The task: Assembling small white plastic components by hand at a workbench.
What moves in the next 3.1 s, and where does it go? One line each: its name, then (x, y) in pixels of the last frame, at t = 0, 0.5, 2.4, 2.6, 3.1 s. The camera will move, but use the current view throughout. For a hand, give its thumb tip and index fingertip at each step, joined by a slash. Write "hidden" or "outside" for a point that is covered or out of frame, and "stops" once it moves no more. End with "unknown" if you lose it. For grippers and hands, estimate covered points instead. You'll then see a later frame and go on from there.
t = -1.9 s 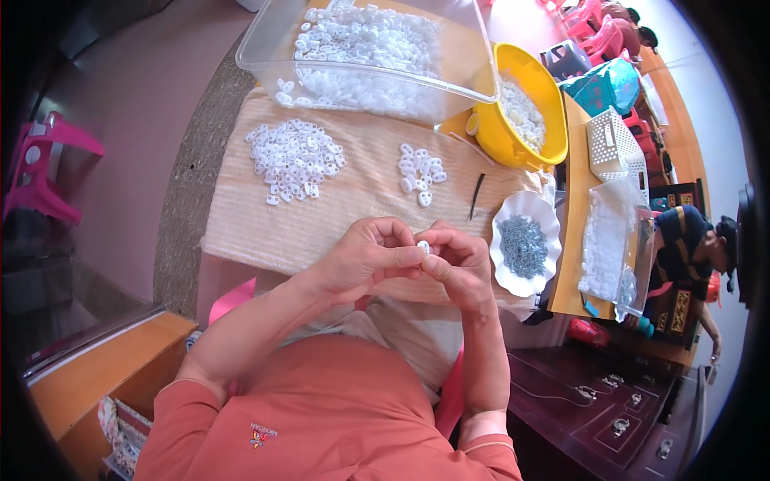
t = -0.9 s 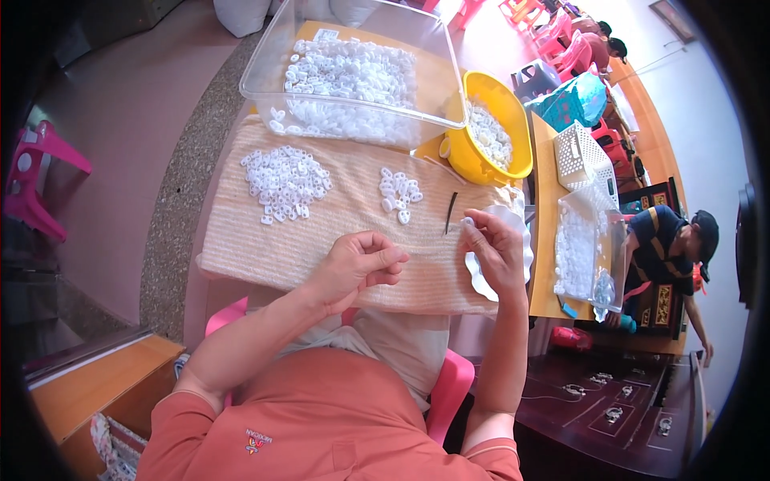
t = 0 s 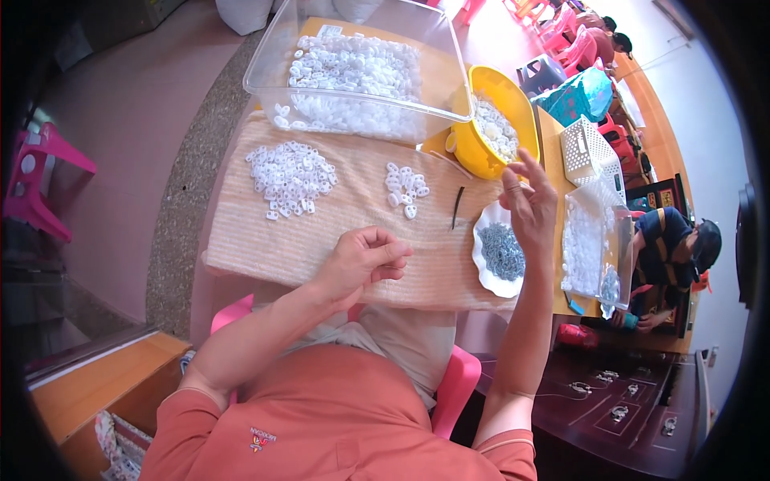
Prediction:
left hand: (400, 245)/(400, 248) (401, 244)/(399, 246) (319, 186)/(315, 187) (319, 181)/(318, 179) (359, 199)/(358, 194)
right hand: (508, 176)/(514, 158) (441, 212)/(444, 200) (469, 245)/(471, 233) (489, 251)/(491, 241) (500, 269)/(504, 258)

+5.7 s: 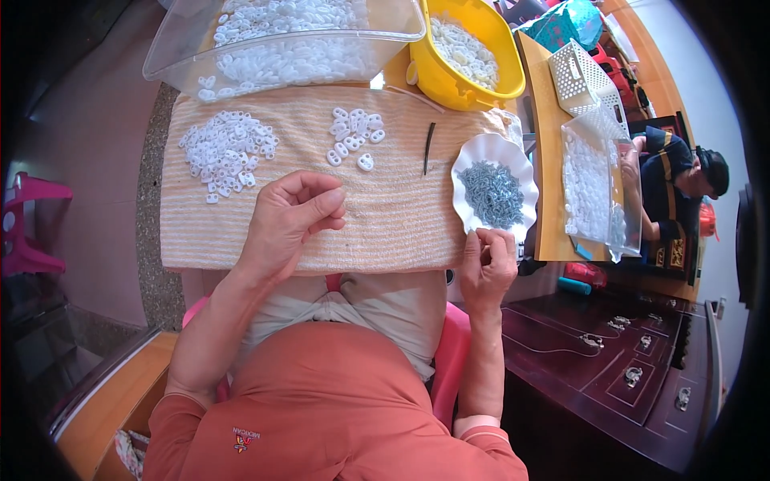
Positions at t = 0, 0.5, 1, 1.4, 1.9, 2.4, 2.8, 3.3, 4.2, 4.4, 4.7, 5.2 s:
small metal spring: hidden hidden hidden (455, 226) (399, 243) (396, 242) (390, 232) (389, 229) stops
left hand: (337, 193)/(338, 188) (345, 201)/(346, 195) (354, 211)/(356, 204) (372, 229)/(374, 222) (387, 244)/(388, 239) (385, 246)/(385, 241) (381, 241)/(378, 237) (366, 218)/(363, 214) (370, 223)/(374, 215) stops
right hand: (475, 234)/(478, 232) (488, 230)/(491, 229) (495, 229)/(498, 228) (460, 235)/(462, 232) (408, 251)/(411, 244) (398, 253)/(401, 251) (396, 240)/(391, 247) (412, 202)/(414, 200) (392, 227)/(391, 221) (394, 223)/(392, 219) (391, 230)/(394, 222) (388, 233)/(394, 225)

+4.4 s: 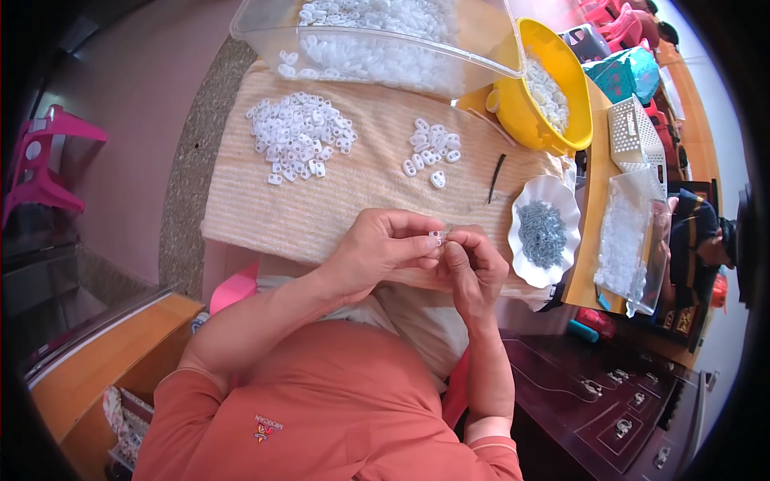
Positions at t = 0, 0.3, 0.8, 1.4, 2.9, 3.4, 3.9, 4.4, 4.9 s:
white plastic cord lock insert: (437, 238) (436, 241) (437, 243) (439, 247) (439, 241) (421, 199) (397, 169) stops
left hand: (434, 239)/(441, 230) (432, 243)/(441, 231) (432, 244)/(440, 235) (434, 247)/(442, 240) (435, 243)/(441, 233) (408, 203)/(417, 190) (385, 174)/(392, 162) stops
right hand: (450, 243)/(448, 238) (446, 249)/(449, 241) (442, 252)/(449, 245) (448, 252)/(446, 252) (445, 249)/(445, 241) (446, 191)/(441, 178) (418, 188)/(413, 177) (422, 191)/(418, 179) (437, 205)/(427, 190)

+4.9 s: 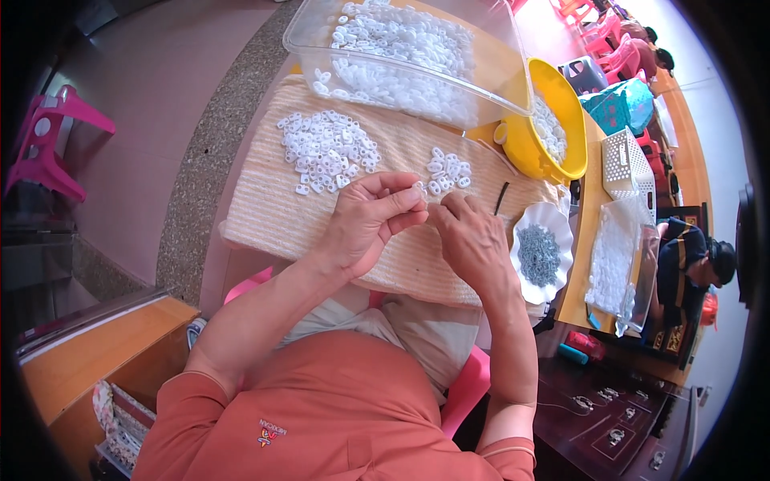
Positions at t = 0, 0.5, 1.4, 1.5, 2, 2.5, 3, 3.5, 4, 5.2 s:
white plastic cord lock insert: (420, 189) (421, 192) (420, 191) (423, 194) (433, 223) (433, 226) (434, 228) (435, 231) (436, 233) (447, 244)
white two-hole cord lock shell: hidden hidden hidden (444, 214) (451, 224) (450, 224) (449, 227) (446, 229) hidden (455, 240)
left hand: (407, 191)/(412, 180) (410, 194)/(415, 185) (409, 193)/(414, 185) (412, 196)/(416, 188) (426, 222)/(431, 214) (427, 225)/(432, 217) (429, 227)/(434, 220) (431, 232)/(436, 224) (432, 234)/(436, 224) (442, 241)/(439, 238)
right hand: (447, 225)/(439, 211) (437, 220)/(438, 216) (441, 227)/(435, 208) (444, 227)/(443, 206) (448, 235)/(449, 211) (447, 238)/(447, 213) (447, 241)/(446, 216) (444, 245)/(443, 218) unknown

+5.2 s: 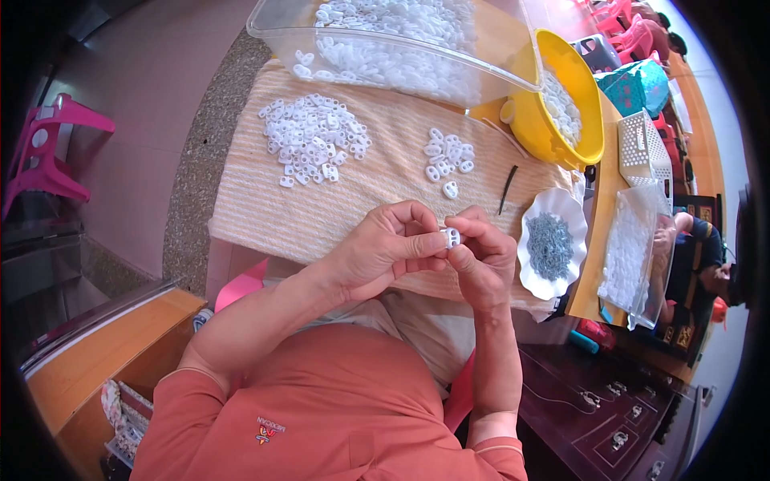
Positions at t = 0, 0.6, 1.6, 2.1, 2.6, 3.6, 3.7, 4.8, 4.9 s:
white two-hole cord lock shell: (450, 190) (450, 190) (450, 190) (447, 187) (448, 190) (430, 193) (431, 194) hidden hidden
white plastic cord lock insert: hidden hidden hidden hidden hidden (433, 199) (434, 200) (444, 220) (442, 217)
left hand: (439, 235)/(436, 232) (439, 235)/(438, 233) (425, 210)/(424, 207) (425, 210)/(424, 206) (426, 209)/(426, 206) (430, 203)/(430, 195) (431, 203)/(431, 195) (442, 228)/(447, 215) (441, 226)/(445, 215)
right hand: (449, 248)/(448, 219) (441, 252)/(445, 219) (493, 196)/(495, 184) (453, 197)/(458, 183) (453, 199)/(458, 181) (449, 200)/(449, 189) (447, 200)/(447, 190) (483, 221)/(487, 210) (484, 219)/(484, 213)

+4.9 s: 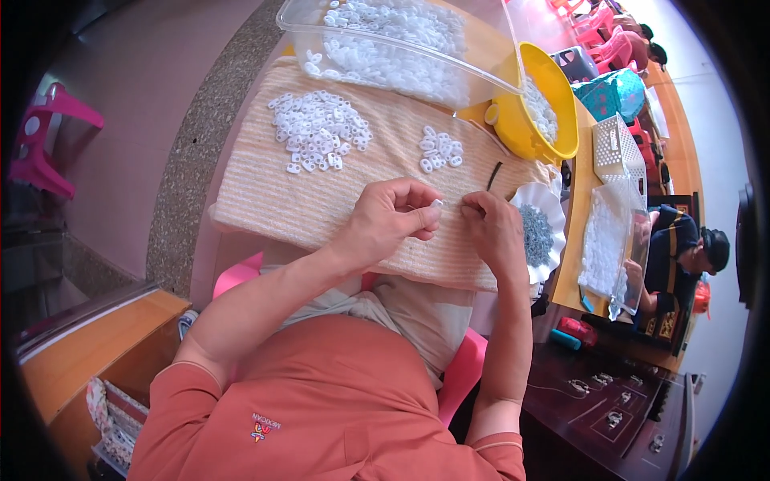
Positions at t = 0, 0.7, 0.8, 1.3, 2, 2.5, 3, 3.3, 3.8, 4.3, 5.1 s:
white plastic cord lock insert: (437, 203) (434, 204) (436, 206) (436, 210) (436, 213) stops
small metal spring: hidden (458, 211) (459, 212) (447, 215) (441, 216) (440, 216) (441, 217) (441, 217) hidden hidden (442, 219)
left hand: (436, 211)/(439, 202) (430, 208)/(435, 199) (431, 208)/(436, 199) (433, 211)/(439, 212) (435, 213)/(440, 220) (434, 210)/(439, 220) (435, 213)/(440, 219) (435, 215)/(441, 219) (435, 217)/(440, 222) (436, 224)/(438, 226) (432, 217)/(436, 210)
right hand: (472, 209)/(471, 204) (466, 217)/(466, 209) (465, 215)/(465, 209) (455, 216)/(453, 211) (448, 218)/(447, 211) (446, 217)/(445, 213) (446, 218)/(444, 213) (449, 219)/(445, 213) (446, 221)/(443, 217) (442, 226)/(440, 223) (447, 219)/(441, 215)

